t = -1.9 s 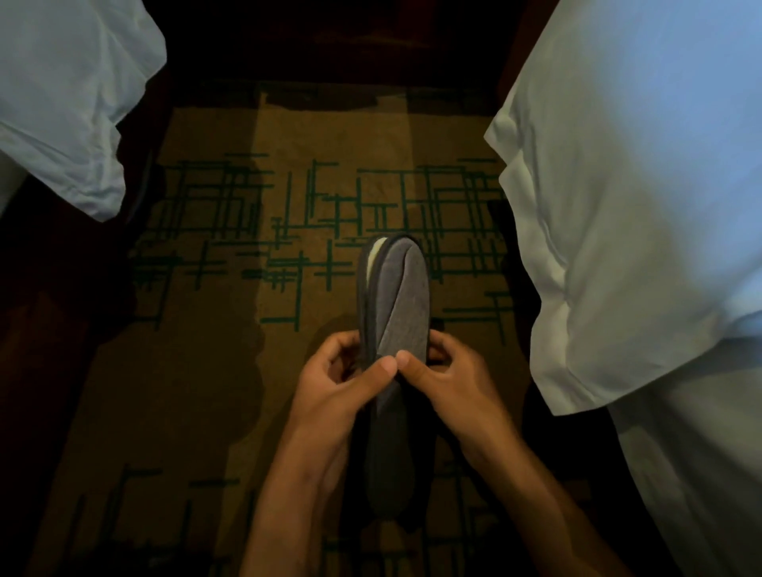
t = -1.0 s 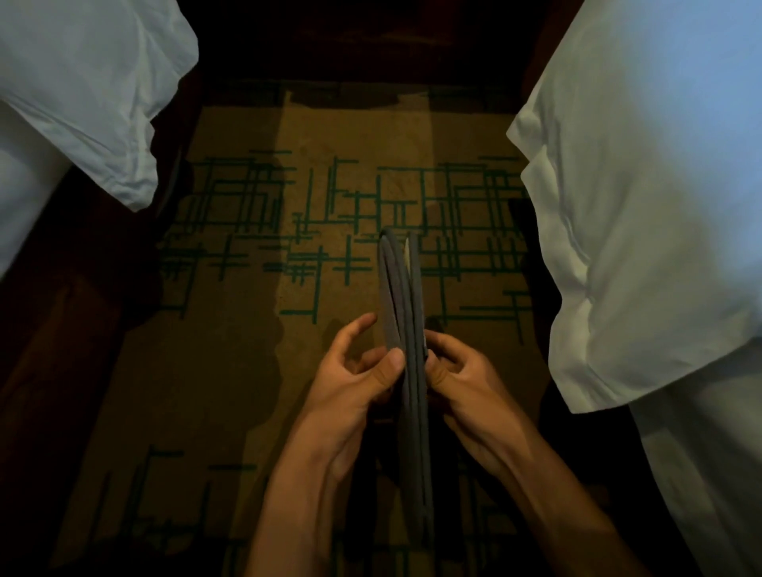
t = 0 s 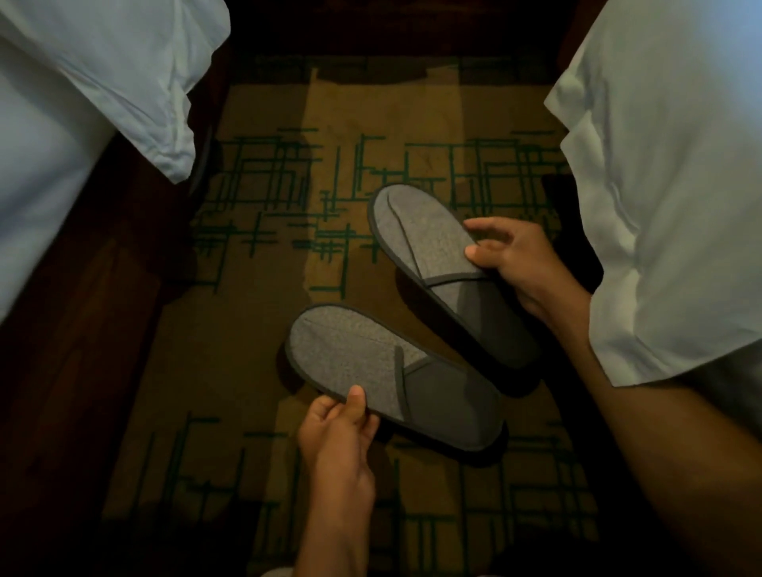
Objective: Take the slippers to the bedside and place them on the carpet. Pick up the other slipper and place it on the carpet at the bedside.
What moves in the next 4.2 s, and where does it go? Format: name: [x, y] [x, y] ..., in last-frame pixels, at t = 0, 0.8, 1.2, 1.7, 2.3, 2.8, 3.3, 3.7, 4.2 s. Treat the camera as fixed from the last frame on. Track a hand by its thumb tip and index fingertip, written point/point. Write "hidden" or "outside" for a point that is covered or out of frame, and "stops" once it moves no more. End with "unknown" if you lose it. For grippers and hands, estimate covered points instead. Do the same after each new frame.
gray slipper with creased upper: [454, 276] [405, 306] [405, 305] [406, 305] [406, 305] [415, 302] stops
gray slipper with dark trim: [394, 378] [400, 395] [407, 391] [408, 386] [409, 386] [415, 389] stops
left hand: [362, 390]/[354, 389] [384, 421]/[384, 437] [400, 414]/[400, 430] [394, 410]/[395, 426] [395, 409]/[400, 423] [396, 421]/[403, 439] outside unknown
right hand: [465, 252]/[463, 225] [408, 285]/[397, 261] [410, 287]/[414, 274] [413, 286]/[421, 278] [411, 286]/[419, 275] [440, 274]/[443, 272] [571, 480]/[546, 463] unknown

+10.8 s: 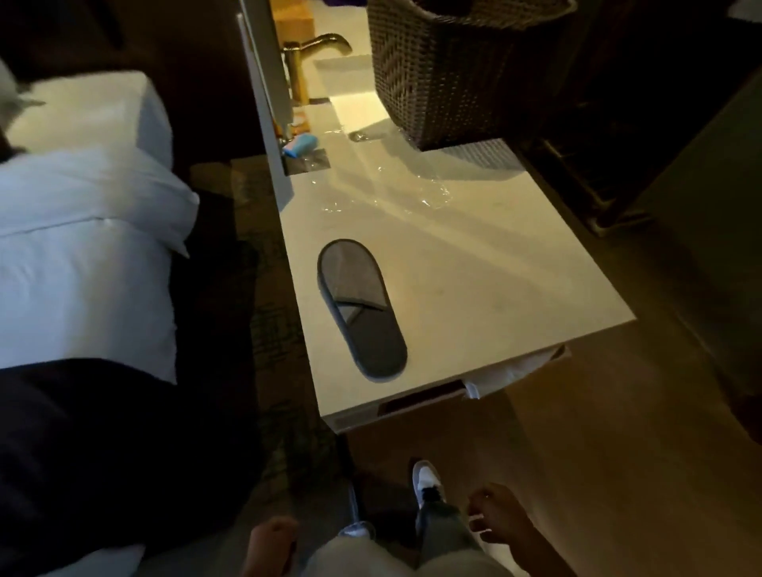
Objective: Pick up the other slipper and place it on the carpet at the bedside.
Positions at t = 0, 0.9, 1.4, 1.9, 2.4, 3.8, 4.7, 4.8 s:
gray slipper with dark trim: [362, 309] [362, 309] [362, 309] [361, 308] [364, 308] [338, 357] [132, 346] [138, 329]
right hand: [473, 501]/[468, 509] [477, 410]/[473, 425] [409, 268]/[399, 268] [378, 294]/[386, 293] [377, 293]/[385, 301] [352, 326]/[350, 331] [136, 310]/[140, 314] [140, 292]/[144, 297]

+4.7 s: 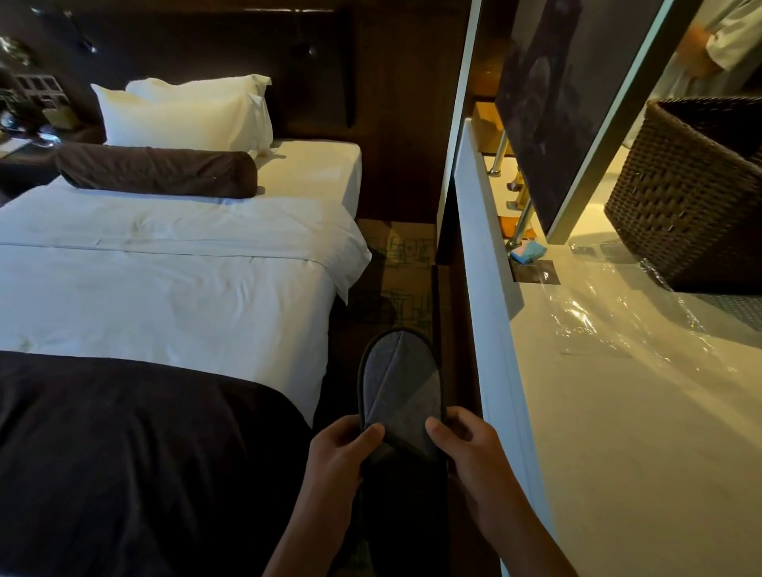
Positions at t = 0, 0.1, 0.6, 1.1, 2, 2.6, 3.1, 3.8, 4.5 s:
gray slipper with dark trim: [402, 450] [405, 427] [436, 320] [416, 256] [399, 178] [412, 159] [406, 199] [407, 287] [402, 315]
left hand: [384, 426]/[390, 433] [386, 404]/[391, 410] [419, 302]/[422, 304] [403, 250]/[405, 253] [390, 176]/[393, 178] [403, 154]/[405, 162] [399, 195]/[401, 199] [402, 281]/[403, 284] [398, 311]/[398, 311]
right hand: [425, 418]/[420, 420] [426, 396]/[422, 400] [451, 296]/[450, 299] [431, 237]/[430, 237] [411, 165]/[409, 168] [423, 150]/[420, 154] [416, 194]/[415, 197] [416, 283]/[416, 285] [409, 312]/[410, 312]

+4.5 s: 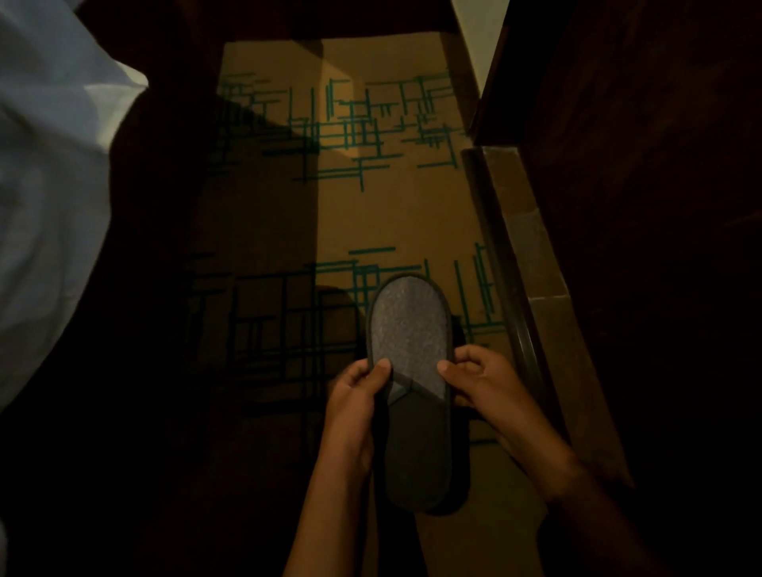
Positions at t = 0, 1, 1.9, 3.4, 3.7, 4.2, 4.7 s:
gray slipper with dark trim: [413, 389] [438, 373] [450, 379] [418, 426] [411, 411] [408, 396] [408, 396]
gray slipper with creased upper: hidden [425, 377] [426, 390] [385, 316] [396, 322] stops
left hand: [391, 366]/[393, 374] [415, 346]/[430, 352] [444, 373]/[394, 318] [370, 293]/[381, 276] [395, 298]/[399, 292] stops
right hand: [437, 363]/[441, 365] [439, 354]/[427, 346] [451, 368]/[427, 344] [423, 458]/[428, 442] [404, 442]/[403, 439] [401, 422]/[394, 426] [403, 428]/[388, 441]

